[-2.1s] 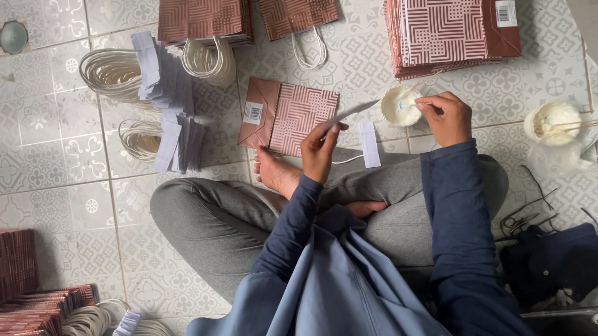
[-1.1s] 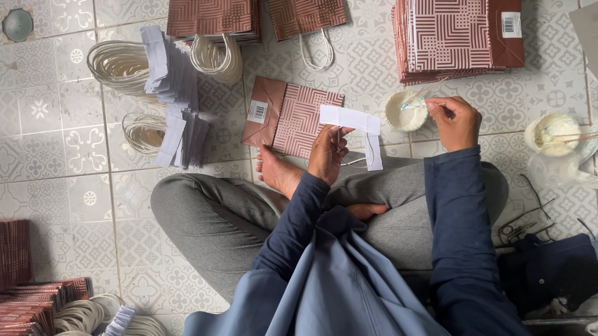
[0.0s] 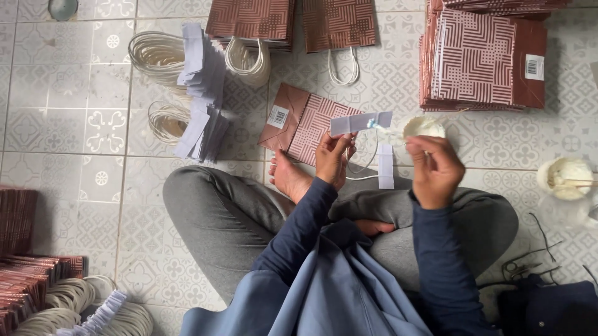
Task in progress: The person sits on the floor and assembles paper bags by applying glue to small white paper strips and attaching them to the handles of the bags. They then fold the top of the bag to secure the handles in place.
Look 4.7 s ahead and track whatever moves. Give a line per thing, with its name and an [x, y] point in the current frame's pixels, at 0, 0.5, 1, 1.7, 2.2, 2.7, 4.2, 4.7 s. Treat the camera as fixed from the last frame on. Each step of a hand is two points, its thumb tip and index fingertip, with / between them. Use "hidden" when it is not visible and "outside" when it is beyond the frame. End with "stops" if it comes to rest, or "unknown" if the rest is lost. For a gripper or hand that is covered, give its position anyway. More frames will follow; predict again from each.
white cord handle with paper strip: [361, 123] [360, 123] [367, 122] [360, 119] [355, 119] [346, 117] [375, 128] [391, 136]
thin wooden glue stick: [392, 133] [387, 130] [347, 140] [349, 138] [411, 121] [436, 133] stops
left hand: [351, 135]/[343, 135] [351, 132]/[343, 133] [355, 134]/[347, 137] [350, 133]/[344, 135] [346, 132]/[338, 135] [338, 130]/[330, 134] [360, 138]/[356, 132] [375, 151]/[376, 147]
right hand: [413, 139]/[412, 138] [395, 137]/[390, 135] [356, 150]/[350, 149] [355, 149]/[349, 146] [424, 132]/[428, 126] [447, 133]/[457, 134] [385, 134]/[386, 133] [393, 140]/[394, 147]

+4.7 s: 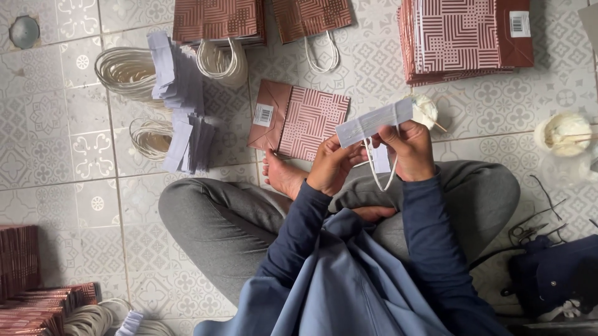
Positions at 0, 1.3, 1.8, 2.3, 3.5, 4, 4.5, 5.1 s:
white cord handle with paper strip: [375, 125] [357, 66] stops
white cord handle with paper strip: [380, 159] [380, 159] [320, 169] [325, 162] [315, 152] [317, 147] [310, 146] [314, 142]
thin wooden glue stick: [433, 120] [433, 120] [433, 120] [423, 119] [410, 112] [284, 164] [282, 171] [294, 153]
left hand: [362, 142]/[362, 138] [258, 160]/[251, 157] [303, 156]/[333, 166] [321, 168]/[318, 176] [313, 163]/[312, 166] [310, 158]/[318, 160] [305, 161]/[309, 170] [310, 163]/[314, 155]
right hand: [378, 129]/[380, 135] [369, 88]/[369, 73] [314, 189]/[308, 182] [433, 136]/[445, 122] [424, 112]/[424, 105] [316, 158]/[315, 158] [312, 166]/[305, 168] [327, 152]/[322, 152]

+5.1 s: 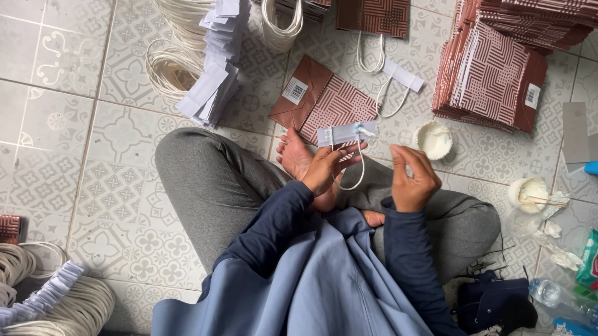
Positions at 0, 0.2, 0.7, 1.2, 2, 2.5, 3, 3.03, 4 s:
thin wooden glue stick: [379, 139] [378, 140] [451, 141] [448, 144] [402, 141] [389, 140] [375, 148] [377, 146] [381, 142]
right hand: [393, 148]/[391, 147] [387, 152]/[385, 150] [456, 145]/[458, 142] [449, 148]/[452, 144] [424, 152]/[428, 149] [404, 150]/[408, 150] [389, 152]/[391, 152] [391, 151]/[393, 151] [400, 150]/[400, 147]

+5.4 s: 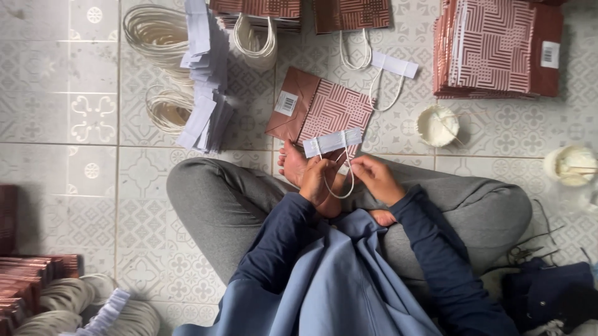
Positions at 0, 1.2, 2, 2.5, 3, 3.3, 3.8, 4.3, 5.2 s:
white cord handle with paper strip: [333, 144] [365, 138] [352, 135] [349, 126] [352, 126] [354, 130] stops
pink patterned paper bag: [319, 110] [300, 107] [304, 110] [303, 113] [305, 109] stops
left hand: [336, 164]/[335, 159] [331, 128]/[329, 125] [330, 121]/[328, 118] [330, 121]/[328, 119] [335, 123]/[334, 122] [336, 124]/[334, 124] stops
right hand: [355, 163]/[351, 162] [384, 158]/[383, 158] [370, 144]/[370, 143] [365, 136]/[365, 133] [354, 143]/[350, 139] [354, 146]/[350, 143] [354, 145]/[350, 142] [354, 146]/[351, 144] [353, 148]/[352, 147]

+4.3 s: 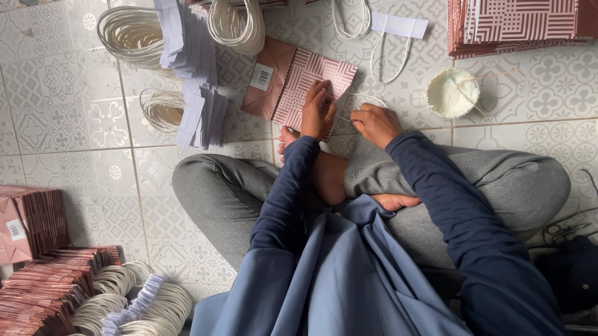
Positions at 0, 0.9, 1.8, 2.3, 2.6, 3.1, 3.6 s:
white cord handle with paper strip: [352, 105] [353, 107] [362, 99] [356, 122] stops
left hand: [333, 106]/[330, 103] [333, 105]/[331, 104] [340, 111]/[343, 87] [350, 111]/[342, 85] [352, 112]/[344, 85] [350, 103]/[346, 78] [343, 97]/[344, 91]
right hand: [354, 123]/[352, 120] [354, 124]/[353, 124] [355, 124]/[351, 120] [350, 99]/[345, 81] [346, 100]/[345, 84] [364, 88]/[356, 81] [363, 91]/[359, 87]

